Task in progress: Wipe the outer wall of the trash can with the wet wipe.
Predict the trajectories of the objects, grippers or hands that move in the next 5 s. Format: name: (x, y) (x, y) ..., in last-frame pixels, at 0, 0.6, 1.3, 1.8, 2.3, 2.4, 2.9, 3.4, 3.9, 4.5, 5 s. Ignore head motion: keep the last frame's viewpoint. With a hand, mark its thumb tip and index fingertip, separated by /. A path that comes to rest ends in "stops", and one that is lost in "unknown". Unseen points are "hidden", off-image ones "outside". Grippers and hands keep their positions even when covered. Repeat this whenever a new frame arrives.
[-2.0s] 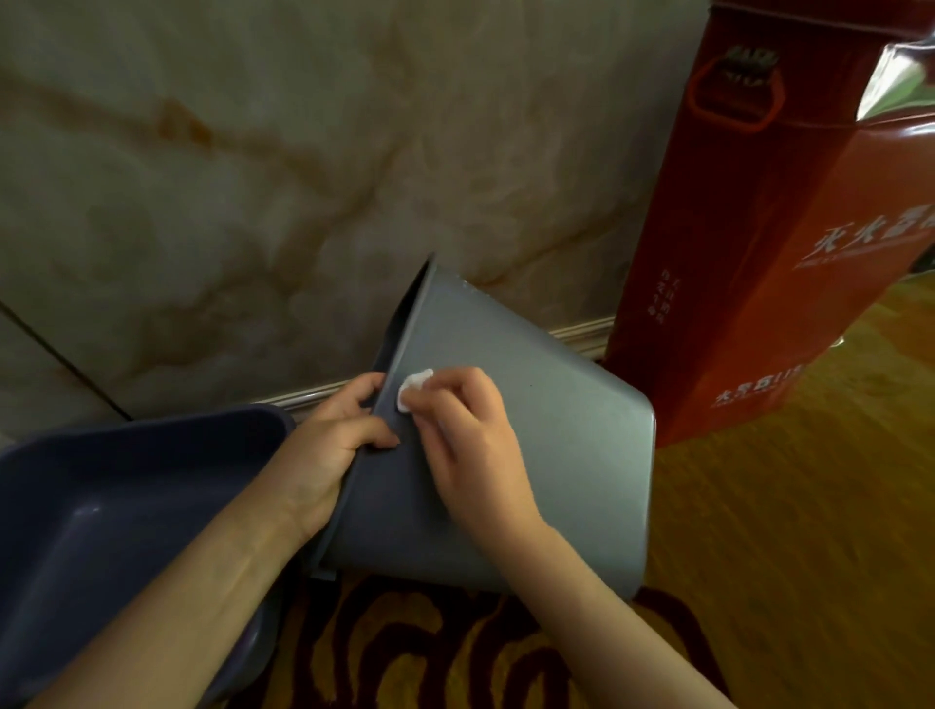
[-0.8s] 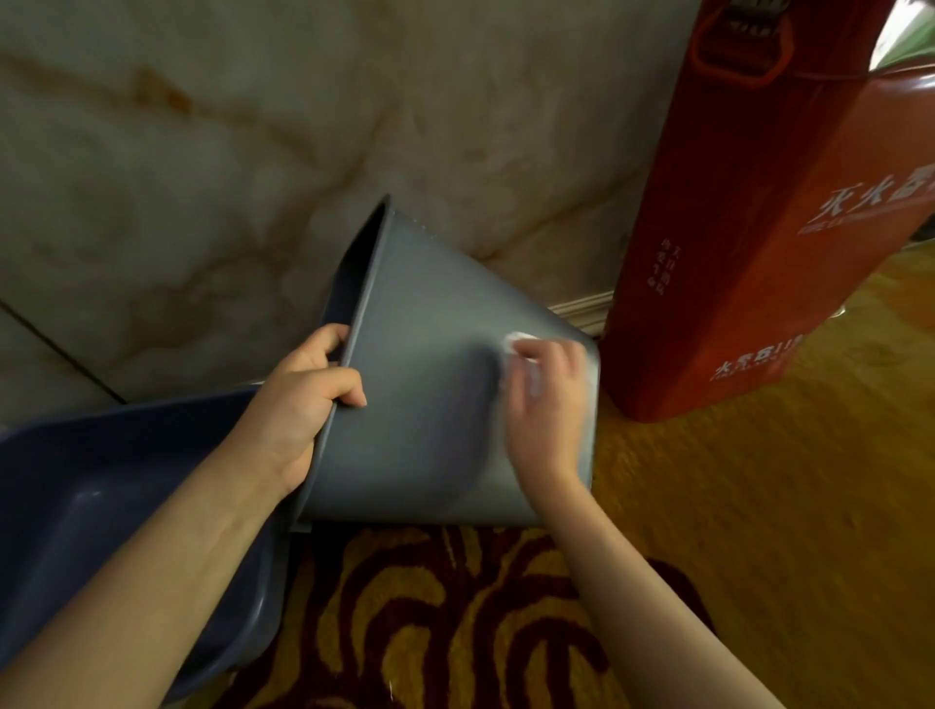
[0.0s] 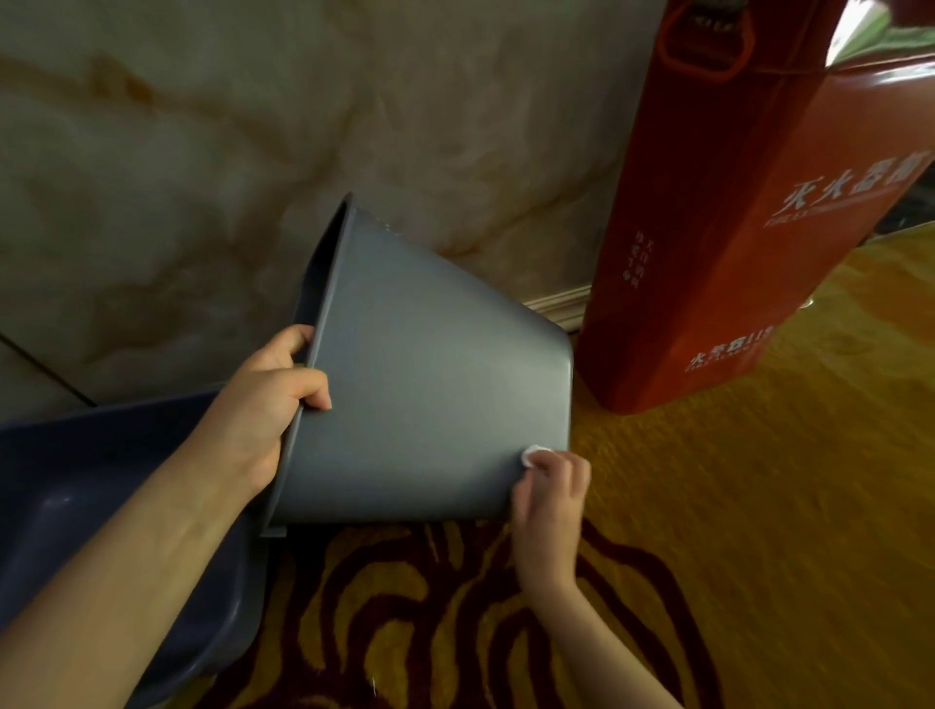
gray plastic trash can: (416, 387) (429, 401) (473, 403) (445, 433) (459, 419) (461, 421) (464, 424) (468, 439) (480, 387) (447, 402) (456, 399)
white wet wipe: (535, 456) (458, 426) (410, 302) (470, 358) (559, 366) (603, 376) (538, 382) (514, 349) (364, 379) (481, 373) (337, 369)
left hand: (325, 403)/(348, 346) (405, 293)/(428, 263) (368, 390)/(387, 347) (317, 344)/(374, 356) (317, 356)/(372, 364) (319, 355)/(371, 363) (316, 354)/(369, 364) (298, 332)/(359, 338) (333, 340)/(353, 339) (292, 379)/(330, 367) (284, 372)/(336, 370)
right hand: (528, 475)/(531, 455) (452, 439)/(448, 424) (417, 319)/(409, 305) (475, 374)/(470, 357) (552, 382)/(554, 367) (596, 386)/(599, 372) (532, 396)/(532, 378) (524, 363)/(517, 349) (371, 388)/(354, 373) (483, 374)/(478, 352) (350, 378)/(341, 374)

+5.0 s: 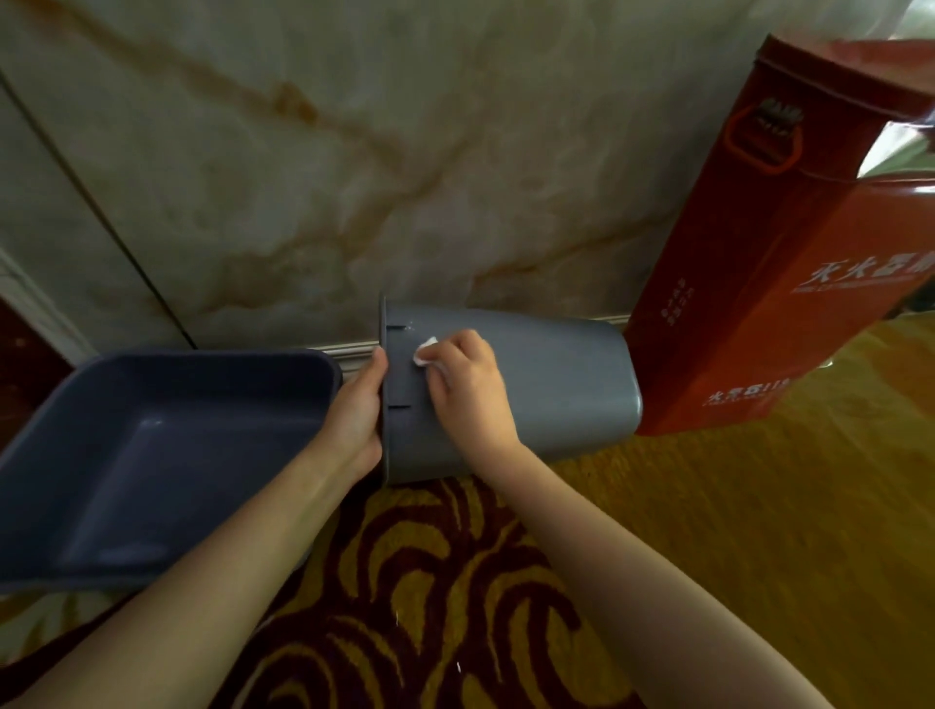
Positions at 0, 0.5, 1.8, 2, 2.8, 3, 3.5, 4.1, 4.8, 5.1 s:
gray plastic trash can: (511, 392) (492, 389) (502, 380) (502, 381) (488, 379) (493, 380) (488, 385) (496, 381) (508, 374) (482, 382)
white wet wipe: (425, 352) (479, 305) (410, 335) (407, 332) (526, 355) (443, 341) (505, 338) (452, 378) (649, 427) (566, 379)
left hand: (383, 347)/(420, 353) (385, 350)/(414, 356) (385, 343)/(408, 349) (384, 346)/(408, 348) (389, 348)/(420, 350) (388, 346)/(419, 351) (389, 353)/(416, 355) (390, 346)/(423, 354) (438, 331)/(441, 302) (431, 345)/(455, 313)
right hand: (435, 361)/(427, 356) (485, 313)/(478, 303) (416, 326)/(411, 319) (416, 325)/(413, 324) (525, 359)/(523, 352) (452, 345)/(446, 335) (509, 343)/(501, 336) (457, 394)/(456, 387) (674, 402)/(672, 408) (576, 373)/(575, 374)

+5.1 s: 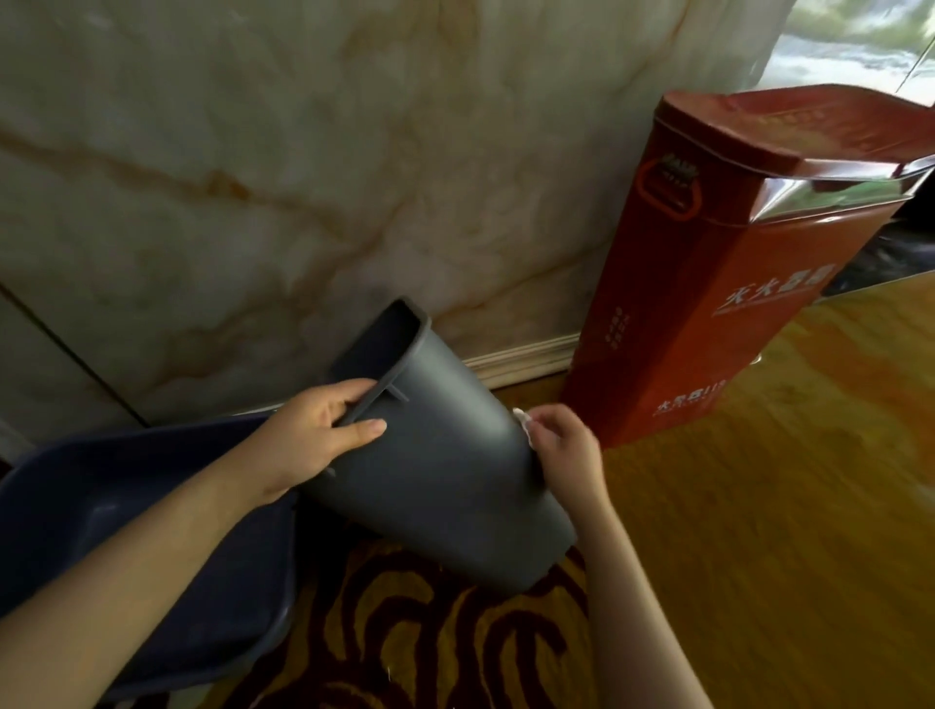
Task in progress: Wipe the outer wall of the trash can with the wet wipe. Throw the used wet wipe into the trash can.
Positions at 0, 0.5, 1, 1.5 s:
gray plastic trash can: (441, 453) (414, 417) (421, 415) (448, 380)
white wet wipe: (523, 422) (556, 434) (483, 356) (436, 428)
left hand: (389, 422)/(408, 393) (386, 461)/(421, 464) (435, 503)/(475, 499) (335, 468)/(357, 476)
right hand: (531, 416)/(531, 418) (558, 416)/(556, 416) (480, 327)/(477, 329) (444, 404)/(443, 400)

